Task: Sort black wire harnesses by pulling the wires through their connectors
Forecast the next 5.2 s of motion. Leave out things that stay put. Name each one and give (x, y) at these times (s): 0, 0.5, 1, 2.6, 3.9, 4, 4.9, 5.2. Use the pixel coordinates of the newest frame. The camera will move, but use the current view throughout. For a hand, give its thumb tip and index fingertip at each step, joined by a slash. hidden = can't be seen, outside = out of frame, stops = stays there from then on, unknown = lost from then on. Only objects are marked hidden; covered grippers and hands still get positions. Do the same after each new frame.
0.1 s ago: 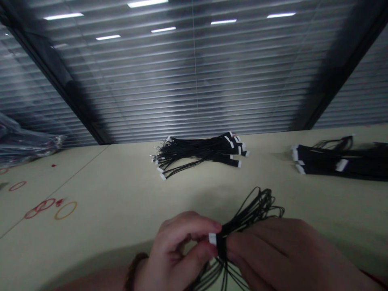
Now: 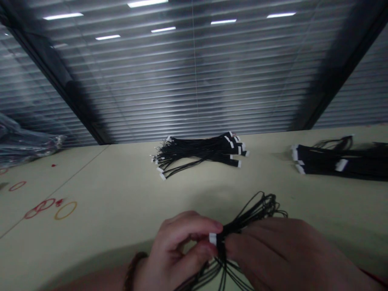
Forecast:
black wire harness with white connectors: (236, 226) (227, 234) (211, 234) (231, 242) (225, 242) (222, 232) (235, 232) (233, 238)
left hand: (214, 240)/(225, 230) (219, 240)/(222, 226) (219, 234)/(213, 212) (197, 225)/(199, 207) (213, 240)/(214, 223) (206, 222)/(206, 208) (198, 225)/(200, 207) (207, 236)/(208, 217)
right hand: (236, 253)/(237, 270) (243, 240)/(235, 255) (217, 232)/(206, 217) unknown

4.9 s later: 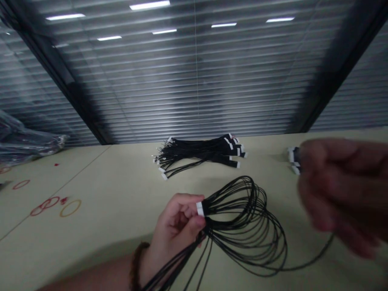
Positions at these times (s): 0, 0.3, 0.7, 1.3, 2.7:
black wire harness with white connectors: (233, 222) (231, 227) (231, 229) (228, 234) hidden
left hand: (201, 217)/(202, 201) (209, 226)/(210, 208) (214, 234)/(216, 217) (223, 243)/(226, 224) (304, 256)/(292, 245)

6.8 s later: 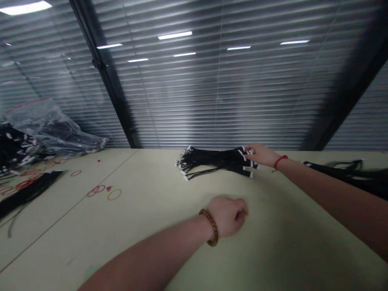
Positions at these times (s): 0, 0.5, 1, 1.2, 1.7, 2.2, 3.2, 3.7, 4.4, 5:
black wire harness with white connectors: hidden (216, 153) (264, 113) (374, 108) outside outside outside (359, 138) outside outside
single loose black wire: hidden hidden hidden hidden outside outside (172, 174) stops
left hand: (243, 215)/(246, 214) (240, 214)/(245, 215) (244, 211)/(252, 213) (259, 213)/(263, 201) (278, 209)/(285, 202) (276, 288)/outside (226, 173)/(227, 174) (281, 201)/(277, 202) (243, 148)/(230, 166) (307, 104)/(309, 104)
right hand: (241, 153)/(239, 149) (233, 151)/(233, 149) (301, 59)/(290, 62) unknown

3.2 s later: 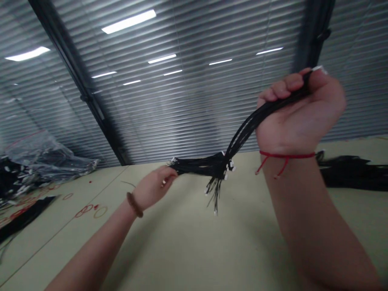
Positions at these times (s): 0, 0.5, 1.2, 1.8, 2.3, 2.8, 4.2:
black wire harness with white connectors: (250, 125) (244, 144) (234, 165) (198, 146) (186, 159) (187, 146) (176, 170)
left hand: (172, 180)/(175, 181) (202, 196)/(199, 197) (174, 160)/(167, 174) (156, 139)/(160, 138) (190, 171)/(181, 163) (159, 142)/(170, 139) (169, 153)/(171, 150)

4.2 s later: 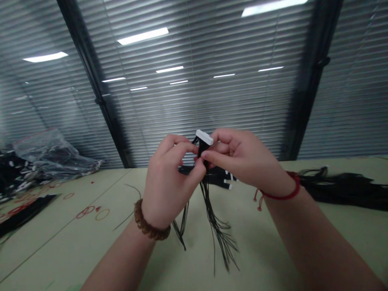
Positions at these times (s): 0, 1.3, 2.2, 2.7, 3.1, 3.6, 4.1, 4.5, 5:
black wire harness with white connectors: (204, 174) (199, 164) (200, 165) (175, 137) (174, 146) (202, 186) (205, 187) (199, 187) (222, 157)
left hand: (197, 158)/(200, 155) (195, 157)/(199, 159) (195, 146)/(196, 150) unknown
right hand: (202, 156)/(206, 155) (204, 152)/(203, 160) (198, 180)/(206, 191) (245, 146)/(242, 143) (249, 119)/(246, 113) (203, 151)/(201, 146) (202, 159)/(205, 157) (196, 154)/(199, 155) (229, 129)/(235, 134)

